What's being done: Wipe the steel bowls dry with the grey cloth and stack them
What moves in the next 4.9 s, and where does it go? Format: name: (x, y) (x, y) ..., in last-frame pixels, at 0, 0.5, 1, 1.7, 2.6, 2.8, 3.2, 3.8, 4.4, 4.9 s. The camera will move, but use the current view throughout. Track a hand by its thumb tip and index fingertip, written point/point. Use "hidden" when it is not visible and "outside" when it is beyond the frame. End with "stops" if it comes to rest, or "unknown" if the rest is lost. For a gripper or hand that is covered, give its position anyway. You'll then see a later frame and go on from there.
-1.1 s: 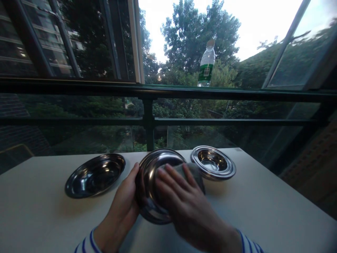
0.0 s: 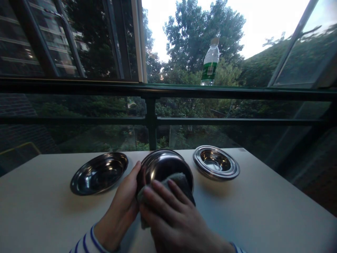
steel bowl: (165, 181) (164, 193) (168, 188) (165, 192) (159, 169) (157, 165) (159, 168) (169, 191) (166, 185) (160, 174)
grey cloth: (171, 190) (174, 164) (167, 179) (173, 171) (172, 185) (178, 181) (177, 178) (185, 165) (189, 161) (166, 186)
left hand: (145, 164)/(154, 163) (153, 167)/(160, 169) (147, 167)/(159, 180) (149, 169)/(160, 177) (134, 162)/(146, 154) (131, 160)/(142, 150) (132, 160)/(144, 151) (153, 165)/(161, 166) (145, 166)/(153, 161) (139, 162)/(151, 154)
right hand: (162, 214)/(147, 197) (175, 190)/(165, 171) (172, 198)/(161, 182) (179, 183)/(169, 166) (162, 216)/(149, 214) (178, 199)/(167, 191) (179, 201)/(168, 185) (191, 170)/(181, 155) (192, 169)/(185, 150) (164, 217)/(147, 200)

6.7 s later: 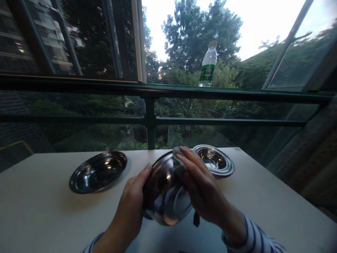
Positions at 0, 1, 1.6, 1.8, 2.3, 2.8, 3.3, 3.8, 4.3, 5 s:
steel bowl: (167, 188) (169, 196) (158, 173) (150, 168) (156, 173) (168, 191) (173, 202) (171, 211) stops
grey cloth: (180, 162) (174, 159) (168, 185) (171, 176) (202, 191) (207, 191) (214, 188) (186, 179) (152, 176) (155, 177)
left hand: (152, 166)/(160, 172) (154, 169)/(164, 166) (137, 160)/(148, 156) (128, 157)/(139, 152) (150, 162)/(149, 183) (181, 199)/(173, 211) (195, 241)/(185, 239) (176, 181)/(170, 168) (148, 158)/(150, 157) (143, 166)/(146, 153)
right hand: (185, 176)/(177, 157) (178, 178)/(169, 161) (156, 223)/(142, 218) (179, 192)/(167, 185) (202, 182)/(200, 169) (209, 182)/(206, 169) (218, 177)/(212, 168) (194, 163)/(186, 157) (161, 165)/(159, 154) (166, 160)/(161, 155)

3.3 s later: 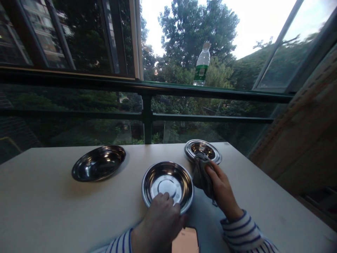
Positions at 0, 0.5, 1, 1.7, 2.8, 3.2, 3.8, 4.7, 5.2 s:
grey cloth: (203, 175) (179, 166) (150, 163) (153, 165) (125, 163) (107, 178) (121, 158) (129, 161) (131, 157)
left hand: (186, 216)/(178, 216) (170, 167)/(165, 158) (146, 149)/(148, 148) (142, 156)/(144, 145) (93, 140)/(92, 141) (65, 129)/(66, 126) (79, 138)/(71, 122) (96, 147)/(100, 137) (98, 147)/(100, 152)
right hand: (206, 165)/(202, 159) (186, 153)/(180, 148) (158, 154)/(156, 145) (162, 151)/(157, 146) (136, 141)/(131, 136) (142, 155)/(136, 152) (151, 137)/(149, 132) (155, 138)/(159, 124) (164, 139)/(164, 141)

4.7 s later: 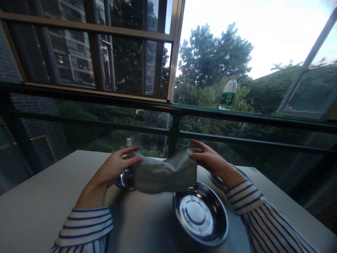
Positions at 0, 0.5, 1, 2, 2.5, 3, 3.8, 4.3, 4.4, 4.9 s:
grey cloth: (164, 174) (167, 170) (168, 164) (176, 175) (184, 178) (215, 191) (187, 192) (179, 195) (177, 199) (178, 212)
left hand: (143, 158)/(140, 148) (142, 158)/(141, 162) (160, 152)/(162, 155) (161, 162)/(169, 161) (178, 173)/(179, 162) (173, 173)/(172, 173) (175, 201)/(174, 195) (175, 201)/(178, 193) (174, 201)/(177, 194) (172, 203)/(175, 193)
right hand: (189, 155)/(189, 142) (196, 157)/(195, 159) (177, 154)/(173, 158) (194, 175)/(188, 174) (194, 179)/(189, 165) (218, 187)/(213, 175) (186, 196)/(182, 185) (178, 194)/(175, 187) (177, 203)/(172, 193) (174, 224)/(167, 214)

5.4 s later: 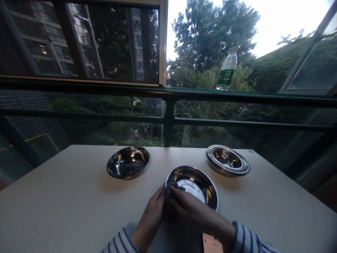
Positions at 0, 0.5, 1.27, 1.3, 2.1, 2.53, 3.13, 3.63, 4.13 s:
steel bowl: (192, 194) (191, 195) (188, 196) (188, 196) (188, 200) (186, 203) (189, 204) stops
grey cloth: (172, 195) (171, 197) (188, 209) (188, 209) (190, 214) (181, 214) (202, 196) (172, 197) (178, 177)
left hand: (168, 188)/(172, 180) (167, 188)/(172, 182) (167, 189)/(169, 184) (167, 189)/(169, 184) (167, 187)/(169, 185) (167, 187)/(169, 185) (168, 187)/(169, 186) (168, 188)/(170, 186) (169, 189)/(173, 189)
right hand: (171, 203)/(164, 199) (171, 210)/(162, 202) (200, 233)/(189, 230) (201, 233)/(190, 230) (204, 233)/(195, 236) (200, 239)/(187, 238) (212, 212)/(214, 219) (171, 207)/(160, 204) (180, 185)/(175, 184)

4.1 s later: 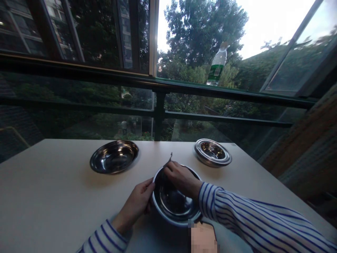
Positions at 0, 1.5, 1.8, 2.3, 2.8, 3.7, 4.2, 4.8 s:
steel bowl: (178, 195) (178, 190) (177, 192) (178, 195) (179, 192) (175, 186) (175, 186) (177, 191)
grey cloth: (167, 170) (181, 162) (168, 162) (170, 164) (173, 206) (160, 181) (169, 171) (155, 166)
right hand: (169, 178)/(163, 176) (174, 175)/(177, 176) (164, 180)/(167, 180) (170, 178)/(172, 180) (176, 203)/(171, 205) (162, 180)/(155, 177) (168, 174)/(168, 171) (153, 176)/(150, 175)

